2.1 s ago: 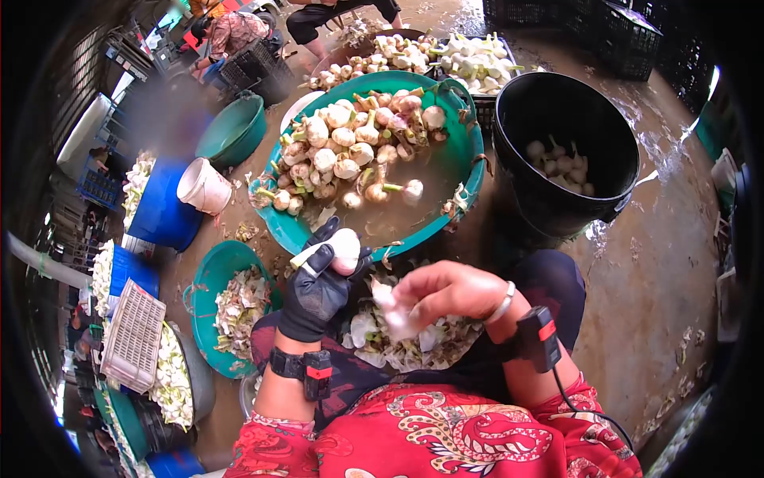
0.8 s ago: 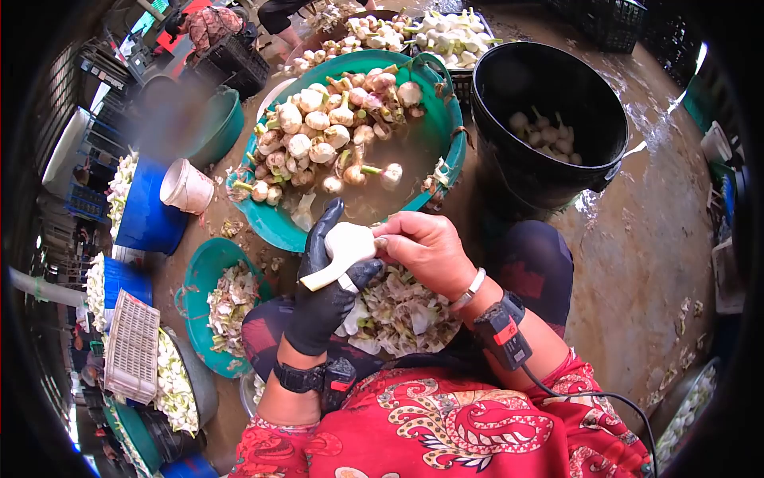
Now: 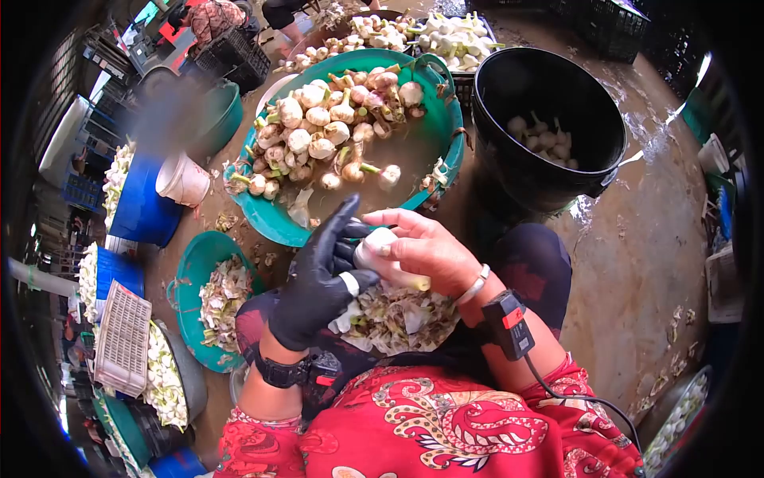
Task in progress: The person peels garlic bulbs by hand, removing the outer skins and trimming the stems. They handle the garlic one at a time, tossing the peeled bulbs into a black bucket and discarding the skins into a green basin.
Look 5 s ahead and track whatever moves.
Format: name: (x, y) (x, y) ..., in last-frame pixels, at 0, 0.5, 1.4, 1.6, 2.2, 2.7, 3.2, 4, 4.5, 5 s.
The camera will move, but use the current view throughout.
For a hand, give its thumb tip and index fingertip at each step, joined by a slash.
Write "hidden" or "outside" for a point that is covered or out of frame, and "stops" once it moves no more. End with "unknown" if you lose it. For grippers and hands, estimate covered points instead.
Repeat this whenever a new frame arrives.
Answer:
garlic bulb with green stem: (389, 176) (389, 176) (380, 192) (389, 178) (381, 220) (379, 233) (374, 242) (383, 244) (377, 283) (372, 225)
left hand: (376, 277)/(362, 206) (373, 261)/(365, 217) (374, 196)/(378, 185) (378, 190)/(394, 154) (354, 214)/(365, 196) (349, 232)/(357, 213) (347, 236)/(353, 222) (361, 244)/(366, 238) (344, 218)/(352, 216) (358, 249)/(354, 216)
right hand: (386, 245)/(366, 224) (385, 228)/(390, 235) (402, 220)/(403, 202) (393, 205)/(418, 155) (372, 253)/(380, 192) (396, 213)/(373, 213) (389, 222)/(383, 213) (384, 244)/(382, 226) (410, 266)/(363, 246) (381, 243)/(383, 207)

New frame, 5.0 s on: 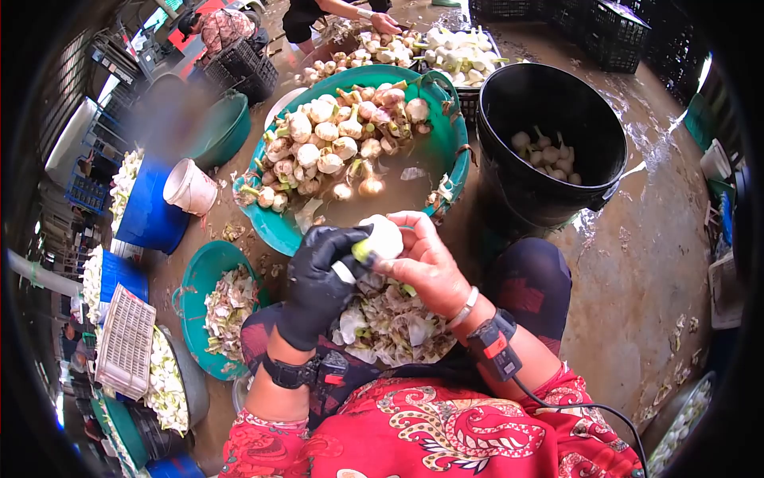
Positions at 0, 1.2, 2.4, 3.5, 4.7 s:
garlic bulb with green stem: (380, 240) (309, 222) hidden hidden hidden
brownish garlic bulb: (371, 185) (371, 185) (374, 193) (412, 209) (391, 257)
left hand: (366, 263)/(362, 231) (277, 223)/(289, 217) (361, 200)/(356, 193) (358, 261)/(359, 230) (352, 251)/(360, 236)
right hand: (388, 258)/(390, 223) (422, 252)/(427, 253) (396, 241)/(394, 229) (431, 220)/(416, 178) (399, 231)/(371, 244)

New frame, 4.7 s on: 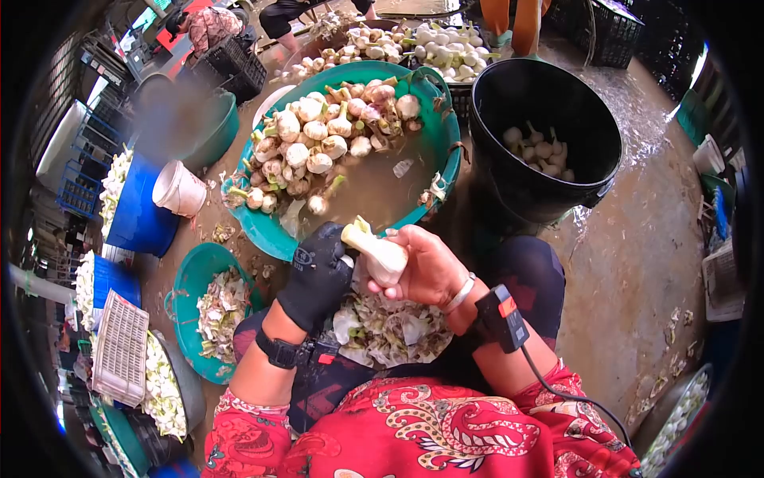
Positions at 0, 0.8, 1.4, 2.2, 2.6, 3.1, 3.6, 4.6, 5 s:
brownish garlic bulb: (384, 259) (388, 238) (318, 228) (335, 220) (309, 207) (555, 157) hidden hidden hidden
garlic bulb with long stem: (318, 204) (318, 204) hidden hidden hidden hidden (331, 219) (369, 236) (367, 231)
left hand: (344, 254)/(352, 240) (338, 258)/(335, 222) (295, 238)/(300, 225) (308, 231)/(319, 219) (283, 212)/(295, 200) (338, 199)/(332, 182) (329, 209)/(326, 205) (337, 230)/(348, 221) (336, 229)/(346, 213)
right hand: (393, 234)/(363, 248) (384, 262)/(377, 220) (441, 230)/(432, 212) (406, 245)/(415, 245) (458, 208)/(454, 203) (391, 282)/(387, 278) (382, 249)/(385, 234) (363, 238)/(365, 219) (367, 230)/(363, 219)

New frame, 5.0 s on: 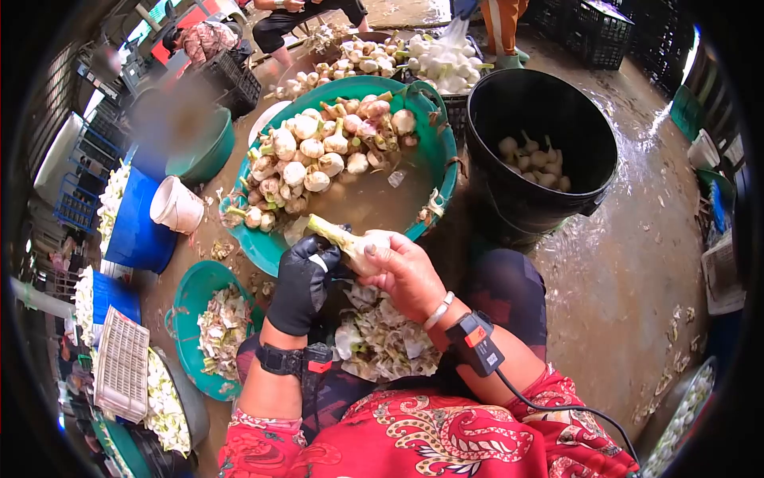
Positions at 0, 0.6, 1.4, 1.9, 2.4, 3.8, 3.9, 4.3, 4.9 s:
garlic bulb with long stem: (368, 253) (362, 261) (371, 257) (359, 291) (370, 272) (361, 240) (341, 230) (361, 244) (398, 164)
left hand: (337, 252)/(346, 235) (337, 261)/(344, 242) (344, 271)/(349, 255) (327, 268)/(331, 259) (364, 286)/(359, 262) (338, 259)/(333, 237) (306, 248)/(301, 229) (325, 252)/(332, 239) (353, 162)/(369, 153)
right hand: (368, 251)/(363, 240) (368, 247)/(360, 236) (349, 273)/(378, 239) (385, 282)/(339, 287) (375, 251)/(359, 240) (400, 239)/(396, 244) (408, 231)/(402, 238) (378, 242)/(384, 243) (438, 199)/(428, 217)

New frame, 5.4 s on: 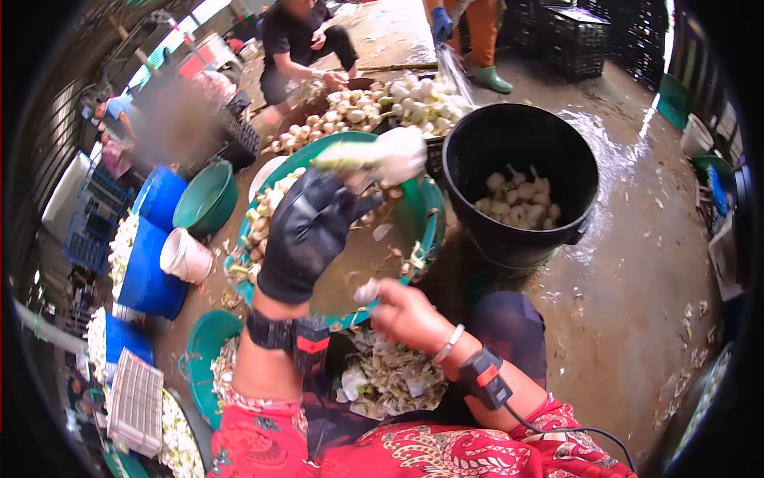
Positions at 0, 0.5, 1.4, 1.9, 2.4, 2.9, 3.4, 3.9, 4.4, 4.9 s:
pinkish garlic bulb with long green stem: hidden hidden hidden hidden hidden hidden hidden (352, 293) (371, 309) (353, 332)
left hand: (313, 188)/(331, 164) (258, 194)/(255, 193) (284, 172)/(285, 171) (329, 229)/(327, 213) (377, 169)/(368, 153) (308, 233)/(312, 228) (347, 264)/(360, 238) (335, 309)/(346, 293) (319, 345)/(321, 335) (327, 325)/(338, 314)
right hand: (379, 305)/(379, 307) (369, 305)/(364, 289) (358, 288)/(357, 282) (349, 294)/(346, 292) (362, 289)/(357, 289) (372, 298)/(362, 293) (366, 298)/(361, 293) (342, 316)/(351, 270) (375, 300)/(369, 299) (351, 330)/(350, 311)

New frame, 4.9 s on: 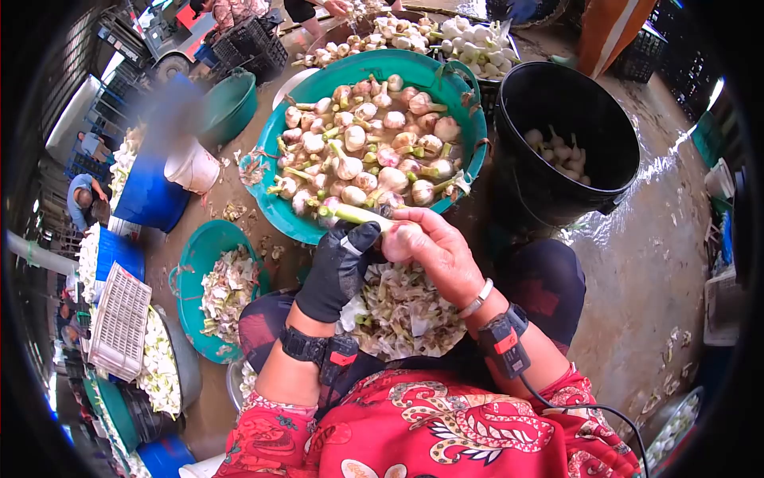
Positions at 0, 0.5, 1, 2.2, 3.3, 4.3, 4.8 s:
pinkish garlic bulb with long green stem: (399, 240) (403, 235) (389, 283) (540, 135) hidden hidden hidden
pinkish garlic bulb with short green stem: (388, 201) (388, 201) (388, 201) (388, 201) (404, 220) (401, 250) (334, 197)
left hand: (371, 226)/(383, 218) (373, 236)/(379, 224) (377, 259)/(381, 235) (360, 201)/(363, 184) (372, 219)/(380, 205) (375, 249)/(381, 223) (301, 196)/(314, 188)
right hand: (399, 236)/(397, 216) (404, 233)/(399, 207) (387, 251)/(374, 274) (521, 156)/(501, 154) (381, 242)/(402, 194) (400, 225)/(384, 214) (399, 301)/(382, 291)

